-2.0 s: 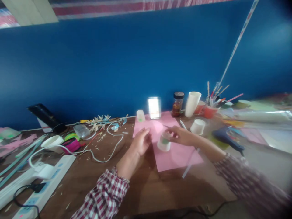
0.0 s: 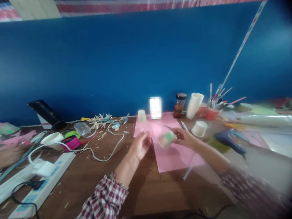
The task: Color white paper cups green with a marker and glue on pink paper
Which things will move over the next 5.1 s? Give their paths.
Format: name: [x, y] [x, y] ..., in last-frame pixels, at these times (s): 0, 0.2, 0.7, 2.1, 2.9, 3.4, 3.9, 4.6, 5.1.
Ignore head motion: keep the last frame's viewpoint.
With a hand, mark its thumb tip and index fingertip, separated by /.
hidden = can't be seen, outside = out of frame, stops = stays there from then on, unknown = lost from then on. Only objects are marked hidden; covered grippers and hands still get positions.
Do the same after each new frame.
white paper cup with green patch: [167, 139] [168, 139] [167, 141] [171, 129] [171, 130] [171, 131] [171, 130] [162, 141] [162, 142]
small pink paper cutout: [156, 130] [155, 129] [155, 130] [151, 133] [151, 134] [151, 135] [151, 135] [157, 130] [158, 128]
left hand: [148, 132]/[146, 132] [147, 132]/[145, 132] [147, 133]/[145, 133] [147, 138]/[145, 138] [148, 138]/[146, 138] [149, 138]/[148, 137] [150, 138]/[148, 138] [150, 133]/[148, 133] [151, 132]/[150, 132]
right hand: [171, 140]/[168, 131] [173, 141]/[170, 131] [173, 146]/[170, 133] [173, 135]/[176, 129] [176, 134]/[174, 129] [173, 136]/[175, 129] [172, 137]/[176, 130] [170, 144]/[166, 130] [164, 141]/[166, 134]

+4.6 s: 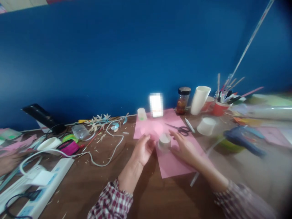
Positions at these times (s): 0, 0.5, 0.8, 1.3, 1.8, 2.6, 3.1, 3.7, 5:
white paper cup with green patch: [164, 142] [164, 144] [166, 144] [165, 146] [165, 147] [167, 148] [167, 147] [167, 147] [174, 137]
small pink paper cutout: [158, 130] [159, 129] [160, 131] [161, 132] [161, 133] [162, 133] [162, 133] [162, 134] [151, 130]
left hand: [151, 135]/[148, 135] [151, 134]/[150, 133] [153, 137]/[151, 137] [156, 136]/[154, 137] [156, 136]/[154, 137] [156, 137]/[155, 138] [156, 137]/[155, 138] [157, 136]/[155, 137] [147, 136]/[147, 137]
right hand: [173, 145]/[168, 130] [167, 143]/[168, 134] [171, 143]/[168, 132] [169, 145]/[167, 134] [169, 145]/[168, 136] [172, 146]/[168, 136] [172, 148]/[168, 135] [172, 148]/[168, 136] [181, 136]/[176, 129]

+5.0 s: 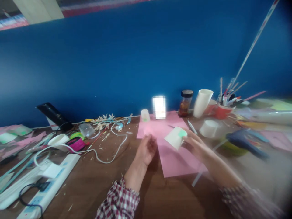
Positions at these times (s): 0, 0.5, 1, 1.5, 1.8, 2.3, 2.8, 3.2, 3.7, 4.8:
white paper cup with green patch: [176, 137] [179, 139] [176, 140] [174, 147] [175, 144] [177, 122] [171, 113] [172, 114] [173, 112] [173, 112]
small pink paper cutout: [154, 130] [155, 131] [155, 131] [156, 131] [157, 131] [158, 134] [161, 135] [159, 134] [159, 133] [158, 120]
left hand: [150, 135]/[150, 136] [152, 137]/[151, 137] [152, 137]/[151, 137] [153, 136]/[151, 137] [152, 137]/[151, 137] [156, 137]/[153, 140] [158, 139]/[158, 139] [158, 138]/[157, 140] [158, 139]/[157, 140] [154, 124]/[153, 124]
right hand: [183, 136]/[179, 129] [183, 133]/[180, 132] [181, 141]/[178, 128] [173, 152]/[169, 135] [174, 149]/[171, 135] [177, 122]/[177, 114] [169, 111]/[169, 107] stops

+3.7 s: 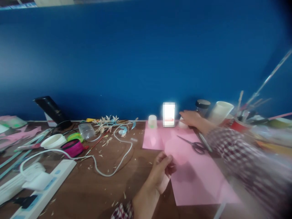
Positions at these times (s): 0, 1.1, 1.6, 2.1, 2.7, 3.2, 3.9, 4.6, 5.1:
small pink paper cutout: [177, 151] [170, 131] [175, 135] [178, 138] stops
plain white paper cup: [230, 147] [230, 147] [230, 147] [229, 148] [227, 148] [221, 177] [226, 182] [221, 189] [222, 188]
left hand: [173, 156]/[170, 156] [166, 135]/[164, 134] unknown

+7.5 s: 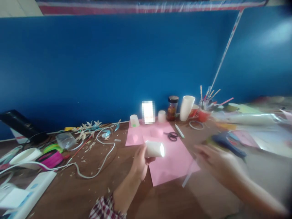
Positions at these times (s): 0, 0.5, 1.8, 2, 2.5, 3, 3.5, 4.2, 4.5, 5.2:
plain white paper cup: [154, 150] [155, 149] [153, 148] [153, 148] [151, 148] [152, 148] [151, 145] [148, 144] stops
left hand: [146, 143]/[149, 144] [148, 149]/[147, 144] [156, 155]/[152, 145] [156, 155]/[152, 146] [154, 154]/[153, 146] [155, 155]/[154, 147] [153, 155]/[144, 142] [147, 150]/[146, 144] [147, 149]/[148, 146] [147, 149]/[150, 145]
right hand: [192, 155]/[187, 148] [164, 157]/[161, 145] [157, 149]/[156, 138] [157, 149]/[155, 139] [155, 146]/[154, 138] [157, 148]/[155, 139] [158, 143]/[156, 141] [152, 152]/[151, 144] [151, 154]/[150, 146] [150, 155]/[150, 149]

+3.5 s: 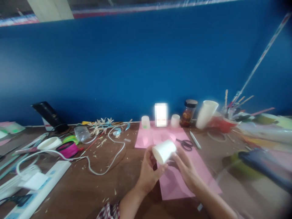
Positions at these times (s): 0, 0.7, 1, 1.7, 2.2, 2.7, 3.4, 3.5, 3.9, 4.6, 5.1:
plain white paper cup: [164, 151] [161, 150] [160, 151] [160, 151] [160, 152] [160, 152] [159, 152] [156, 152] [160, 156] [164, 159] [164, 159]
left hand: [166, 165]/[156, 147] [160, 157]/[158, 149] [160, 156]/[161, 152] [159, 155]/[162, 152] [159, 155]/[162, 151] [158, 155]/[162, 152] [157, 154]/[158, 150] [157, 153]/[157, 149] [161, 159]/[162, 149] [164, 162]/[165, 151] [164, 162]/[165, 152]
right hand: [173, 152]/[170, 149] [165, 161]/[164, 150] [163, 162]/[162, 153] [162, 163]/[161, 155] [162, 163]/[161, 156] [163, 163]/[162, 154] [163, 164]/[162, 155] [168, 154]/[168, 145] [171, 119]/[176, 119] [183, 123]/[179, 115] [183, 125]/[178, 117]

